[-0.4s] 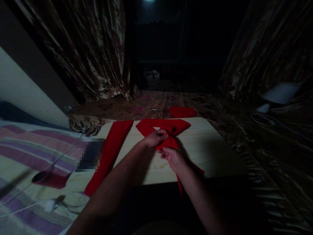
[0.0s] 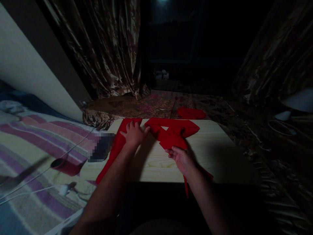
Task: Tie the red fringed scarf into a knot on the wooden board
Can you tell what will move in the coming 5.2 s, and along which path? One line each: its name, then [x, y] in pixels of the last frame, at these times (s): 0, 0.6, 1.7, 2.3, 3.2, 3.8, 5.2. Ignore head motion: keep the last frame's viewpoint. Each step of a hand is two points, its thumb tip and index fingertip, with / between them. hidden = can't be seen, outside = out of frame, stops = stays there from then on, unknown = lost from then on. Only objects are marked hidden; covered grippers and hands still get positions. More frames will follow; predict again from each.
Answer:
red fringed scarf: [173, 138] [173, 139] [176, 140] [177, 141] [179, 143] [179, 144] [180, 146]
left hand: [150, 127]/[140, 123] [135, 125]/[127, 124] [176, 142]/[172, 143] [172, 141]/[172, 144] [176, 142]/[171, 144] [173, 142]/[173, 143] [174, 142]/[174, 137]
right hand: [171, 147]/[172, 144] [171, 147]/[172, 146] [175, 150]/[176, 152] [182, 158]/[184, 153] [193, 171]/[194, 161] [191, 167]/[182, 158] [193, 173]/[198, 171]

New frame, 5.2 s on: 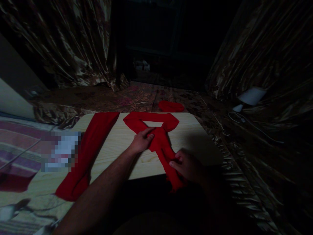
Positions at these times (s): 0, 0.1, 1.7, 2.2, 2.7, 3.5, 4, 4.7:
left hand: [154, 135]/[154, 130] [154, 136]/[154, 131] [154, 135]/[153, 131] [156, 141]/[159, 132] [158, 141]/[158, 132] [157, 138]/[153, 130] [135, 129]/[130, 120] [149, 134]/[151, 129]
right hand: [171, 163]/[176, 161] [172, 163]/[176, 161] [189, 192]/[192, 193] [170, 140]/[167, 137] [161, 139]/[159, 129] [162, 136]/[161, 129] [181, 129]/[179, 124] [178, 130]/[175, 129]

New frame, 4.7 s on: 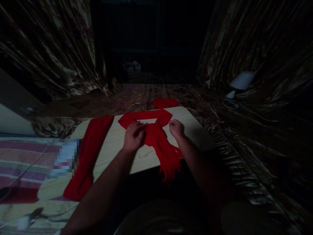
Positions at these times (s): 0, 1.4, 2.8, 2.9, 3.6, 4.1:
left hand: [143, 131]/[144, 126] [155, 134]/[155, 125] [144, 129]/[145, 128] [144, 128]/[146, 128] [148, 142]/[146, 137] [147, 143]/[145, 138]
right hand: [171, 124]/[168, 123] [176, 142]/[173, 141] [162, 121]/[164, 126] [162, 121]/[164, 125] [160, 130]/[159, 129] [160, 123]/[158, 124]

